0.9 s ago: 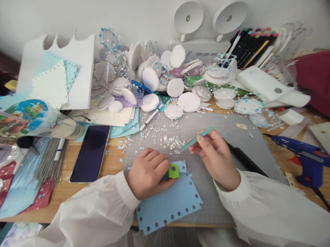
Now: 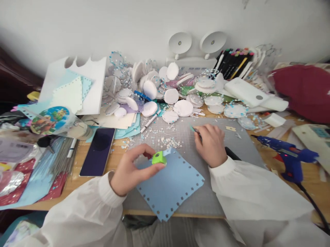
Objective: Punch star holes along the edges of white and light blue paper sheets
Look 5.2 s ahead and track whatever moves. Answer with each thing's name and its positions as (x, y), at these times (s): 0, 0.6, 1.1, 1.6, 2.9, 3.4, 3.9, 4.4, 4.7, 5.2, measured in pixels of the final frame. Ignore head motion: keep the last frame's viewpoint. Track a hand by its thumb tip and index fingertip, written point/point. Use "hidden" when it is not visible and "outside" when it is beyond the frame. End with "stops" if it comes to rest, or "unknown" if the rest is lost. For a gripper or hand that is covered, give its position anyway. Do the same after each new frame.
small green star punch: (159, 158) (142, 153) (148, 145) (149, 143) (153, 148) stops
light blue paper sheet with star holes: (169, 184) (183, 196) (176, 226) (167, 220) (173, 213) (173, 213) (174, 212) (174, 210) (175, 209) (161, 203)
left hand: (163, 164)/(156, 160) (138, 154)/(143, 158) (150, 150)/(146, 148) (147, 148)/(149, 151) (159, 181)/(164, 177) (158, 182)/(163, 178) (174, 200)/(170, 174) (171, 203)/(165, 176) (168, 205)/(162, 177) (160, 191)/(162, 166)
right hand: (196, 133)/(193, 130) (200, 172)/(203, 179) (186, 191)/(182, 195) (175, 184)/(169, 186) (182, 181)/(175, 176) (183, 182)/(175, 176) (183, 190)/(175, 178) (186, 200)/(177, 182) (193, 202)/(185, 183) (187, 209)/(178, 190)

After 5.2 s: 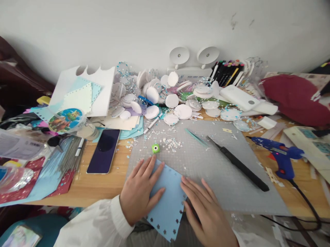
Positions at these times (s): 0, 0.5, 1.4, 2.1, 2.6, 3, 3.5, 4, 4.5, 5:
light blue paper sheet with star holes: (164, 198) (163, 195) (162, 193) (162, 190) (162, 191) (162, 194) (163, 195) (163, 196) (170, 199) (171, 200)
black craft knife: (239, 164) (239, 164) (213, 192) (217, 185) (217, 183) (209, 183) (208, 181) (199, 176) (202, 176) (198, 164)
left hand: (162, 187)/(165, 163) (176, 194)/(173, 165) (172, 192)/(178, 172) (171, 191)/(177, 170) (171, 192)/(177, 170) (171, 198)/(176, 173) (172, 199)/(175, 172) (171, 200)/(176, 174) (175, 209)/(172, 169) (174, 208)/(173, 174)
right hand: (188, 203)/(180, 186) (194, 201)/(183, 187) (225, 201)/(210, 190) (229, 192)/(203, 183) (227, 189)/(202, 180) (215, 189)/(194, 181) (215, 187)/(193, 179) (204, 180)/(185, 174) (204, 180)/(186, 172) (200, 168)/(184, 160)

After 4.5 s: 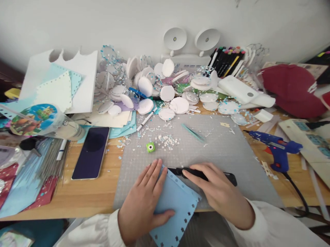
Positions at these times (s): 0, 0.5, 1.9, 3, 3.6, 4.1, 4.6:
small green star punch: (151, 148) (151, 148) (151, 148) (189, 138) (187, 144) (180, 152) (174, 158)
light blue paper sheet with star holes: (168, 202) (168, 203) (174, 212) (167, 186) (172, 184) (173, 185) (174, 187)
black craft knife: (200, 175) (196, 163) (238, 158) stops
right hand: (203, 180)/(183, 173) (199, 168)/(181, 160) (199, 181)/(195, 183) (190, 130)/(183, 141) (191, 131)/(180, 141) (178, 161)/(174, 149) (171, 169)/(168, 156)

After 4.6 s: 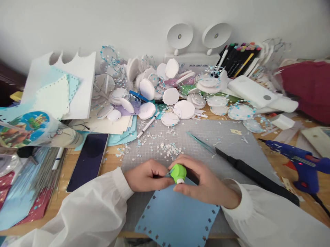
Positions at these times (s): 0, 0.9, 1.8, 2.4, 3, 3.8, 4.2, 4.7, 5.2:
small green star punch: (178, 173) (179, 170) (176, 176) (173, 175) (178, 167) (174, 173) (174, 174) (172, 175) (173, 178)
light blue paper sheet with star holes: (178, 213) (175, 209) (172, 213) (171, 213) (172, 204) (178, 202) (181, 200) stops
teal tweezers: (201, 143) (201, 143) (201, 143) (201, 143) (201, 143) (201, 143) (198, 140) (198, 141) (195, 161)
left hand: (174, 183)/(153, 183) (170, 172)/(158, 180) (183, 204)/(162, 177) (182, 192)/(164, 178) (168, 170)/(158, 179) (175, 180)/(175, 169) (175, 183)/(174, 168) (172, 181)/(171, 172) (174, 182)/(170, 174)
right hand: (175, 190)/(171, 172) (173, 184)/(172, 168) (172, 185)/(172, 178) (173, 179)/(172, 177) (173, 178)/(171, 164) (175, 186)/(177, 170) (200, 142)/(201, 140) (191, 150)/(195, 148) (184, 171)/(184, 167)

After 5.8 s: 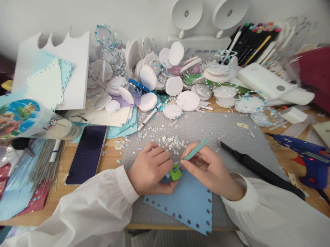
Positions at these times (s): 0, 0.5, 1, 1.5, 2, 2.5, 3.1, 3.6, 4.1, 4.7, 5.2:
small green star punch: (175, 172) (175, 172) (175, 172) (175, 164) (185, 166) (185, 166) (185, 166) (185, 167) (185, 167) (185, 167) (177, 174)
light blue paper sheet with star holes: (183, 196) (183, 196) (184, 195) (185, 190) (181, 205) (175, 199) (176, 200) (176, 200) (175, 200) (175, 202) (172, 209)
teal tweezers: (193, 152) (199, 144) (218, 133) (207, 133) stops
left hand: (176, 176)/(171, 170) (176, 177)/(172, 169) (176, 177)/(173, 168) (181, 170)/(171, 167) (177, 167)/(176, 172) (170, 162)/(170, 172) (170, 164)/(174, 168) (171, 164)/(173, 168) (171, 164)/(173, 168) (173, 169)/(174, 166) (185, 193)/(167, 176)
right hand: (183, 162)/(185, 159) (190, 149)/(193, 146) (204, 139)/(207, 136) (205, 145)/(207, 128) (179, 176)/(175, 158) (179, 181)/(178, 164) (178, 181)/(177, 162) (179, 183)/(177, 164) (178, 183)/(178, 165) (178, 178)/(178, 166) (174, 180)/(174, 176)

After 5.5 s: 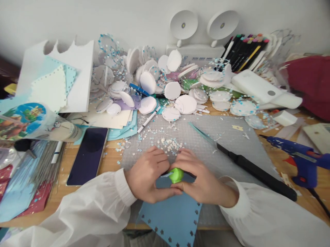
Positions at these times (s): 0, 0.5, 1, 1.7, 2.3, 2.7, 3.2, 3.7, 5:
small green star punch: (176, 176) (177, 168) (174, 167) (174, 168) (175, 170) (175, 170) (175, 170) (176, 170) (184, 171)
light blue paper sheet with star holes: (173, 209) (175, 199) (179, 190) (181, 190) (180, 191) (180, 191) (180, 191) (181, 192) (187, 202)
teal tweezers: (203, 134) (203, 134) (203, 134) (214, 130) (195, 153) (194, 156) (192, 150) (193, 147) (205, 137)
left hand: (183, 191)/(166, 179) (184, 190)/(169, 168) (174, 173)/(173, 162) (177, 175)/(175, 163) (179, 176)/(174, 165) (180, 177)/(173, 165) (180, 177)/(174, 165) (180, 177)/(175, 165) (174, 173)/(177, 170)
right hand: (172, 182)/(174, 178) (172, 176)/(171, 165) (187, 162)/(185, 147) (208, 133)/(208, 133) (189, 158)/(189, 154) (187, 163)/(186, 159) (187, 155)/(188, 154) (191, 147)/(192, 149) (179, 182)/(176, 163)

